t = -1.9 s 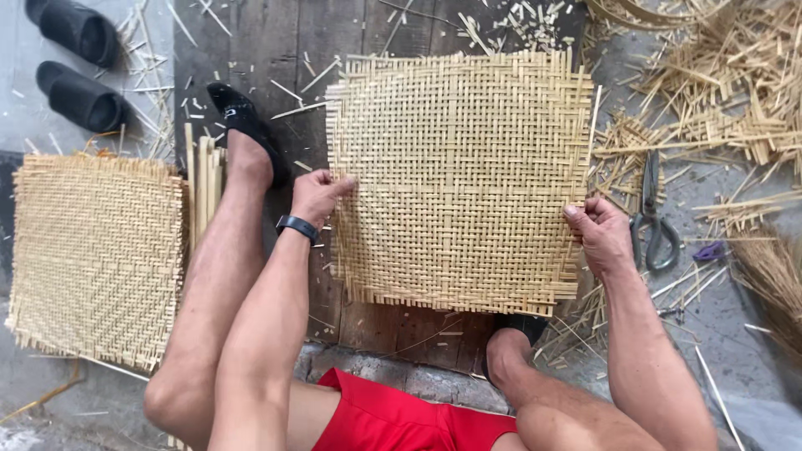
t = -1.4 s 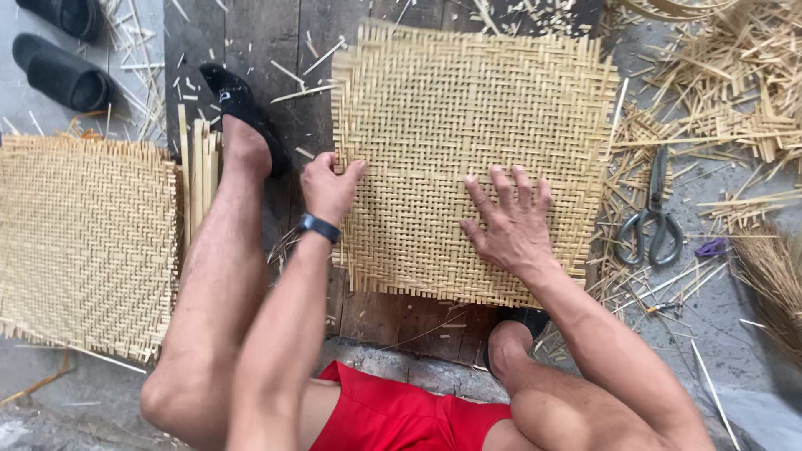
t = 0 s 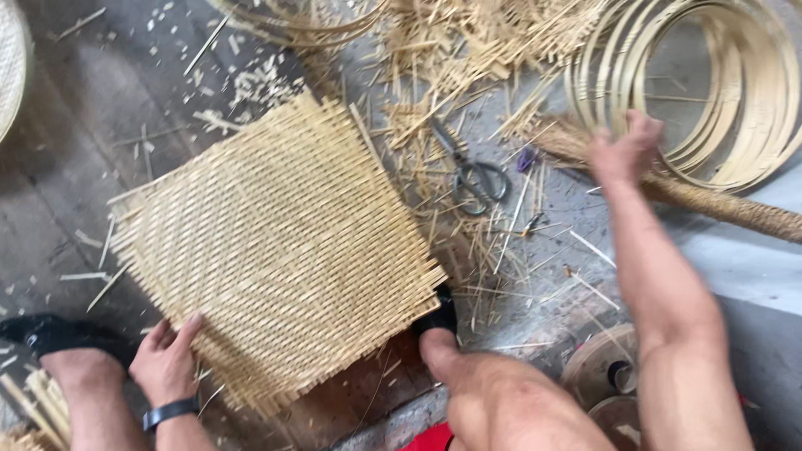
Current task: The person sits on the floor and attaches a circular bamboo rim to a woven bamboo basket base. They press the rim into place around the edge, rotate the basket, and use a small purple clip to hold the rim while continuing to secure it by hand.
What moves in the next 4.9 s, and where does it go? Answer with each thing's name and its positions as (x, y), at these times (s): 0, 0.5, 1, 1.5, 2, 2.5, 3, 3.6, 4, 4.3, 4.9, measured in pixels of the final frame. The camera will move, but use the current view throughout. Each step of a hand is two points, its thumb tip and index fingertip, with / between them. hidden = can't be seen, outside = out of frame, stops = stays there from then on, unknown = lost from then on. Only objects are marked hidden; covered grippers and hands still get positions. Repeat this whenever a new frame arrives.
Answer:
circular bamboo rim hoop: (722, 95) (715, 98) (734, 23) outside (137, 273) (164, 243) (291, 321) (219, 287) (171, 241) (180, 236) (161, 220)
left hand: (196, 320)/(171, 317) (184, 326)/(150, 335) (233, 286)/(178, 289) (7, 306)/(17, 287) outside/(5, 306) (56, 339)/(95, 330) (123, 315)/(162, 339) (92, 332)/(129, 357) (47, 354)/(90, 361) (54, 359)/(103, 346) (83, 352)/(105, 344)
right hand: (598, 133)/(621, 116) (617, 143)/(623, 139) (712, 71)/(714, 80) (380, 220)/(310, 139) (292, 43)/(295, 53) (321, 80)/(313, 75) (159, 246)/(219, 187) (165, 115)/(203, 87) (315, 41)/(301, 71) (307, 42)/(305, 86) (326, 110)/(318, 82)

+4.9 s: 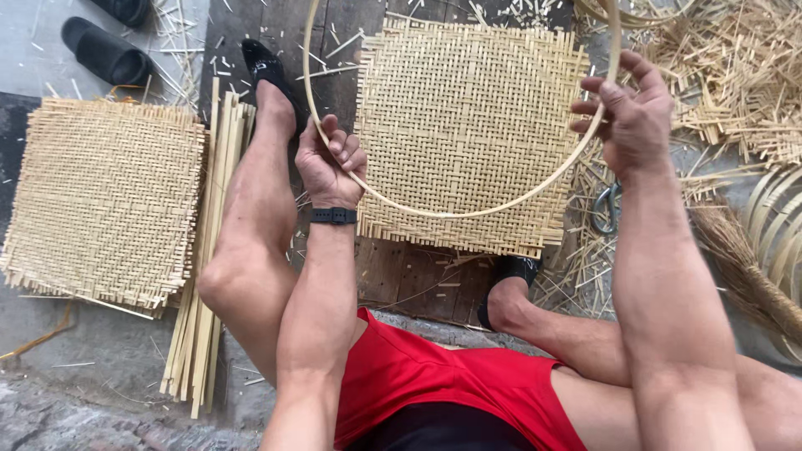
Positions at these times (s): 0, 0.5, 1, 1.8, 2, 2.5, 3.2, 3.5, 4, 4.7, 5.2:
circular bamboo rim hoop: (461, 63) (466, 144) (463, 150) (456, 152) (460, 150) (464, 151) (461, 153) (461, 153) (461, 153) (459, 174) (452, 184)
left hand: (311, 117)/(331, 122) (360, 148)/(355, 144) (359, 152)/(352, 142) (355, 152)/(349, 148) (361, 151)/(355, 148) (365, 149)/(359, 150) (397, 187)/(381, 136) (431, 247)/(448, 183) (444, 199)/(461, 151) (490, 49)/(484, 59) (491, 57)/(472, 76)
right hand: (609, 75)/(616, 53) (566, 160)/(575, 134) (558, 170)/(563, 160) (549, 173)/(555, 164) (556, 171)/(561, 163) (561, 172)/(567, 164) (509, 211)/(530, 154) (461, 235)/(451, 195) (492, 135)/(506, 106) (549, 62)/(554, 62) (561, 126)/(546, 149)

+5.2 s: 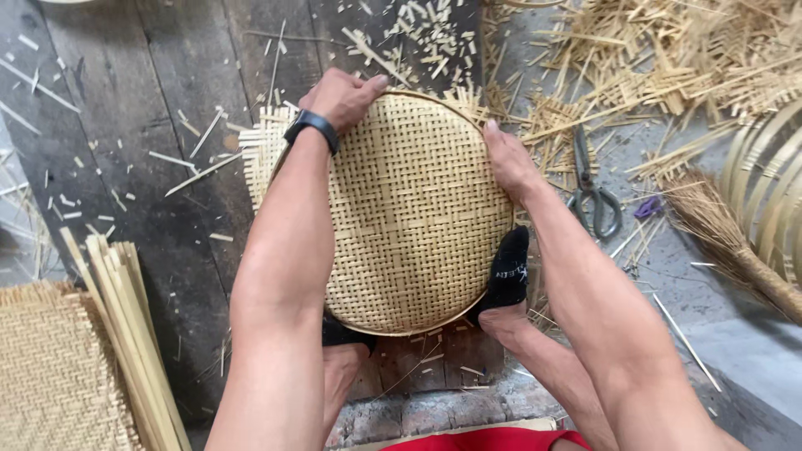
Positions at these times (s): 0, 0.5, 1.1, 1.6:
square woven bamboo mat: (395, 210) (390, 212) (395, 200) (404, 196)
circular bamboo rim hoop: (395, 213) (391, 214) (408, 201) (419, 196)
left hand: (386, 77)/(373, 98) (374, 73)/(366, 95) (271, 156)/(278, 160) (268, 177)/(287, 188)
right hand: (495, 125)/(486, 145) (503, 123)/(502, 124) (303, 102)/(326, 104) (305, 101)/(320, 102)

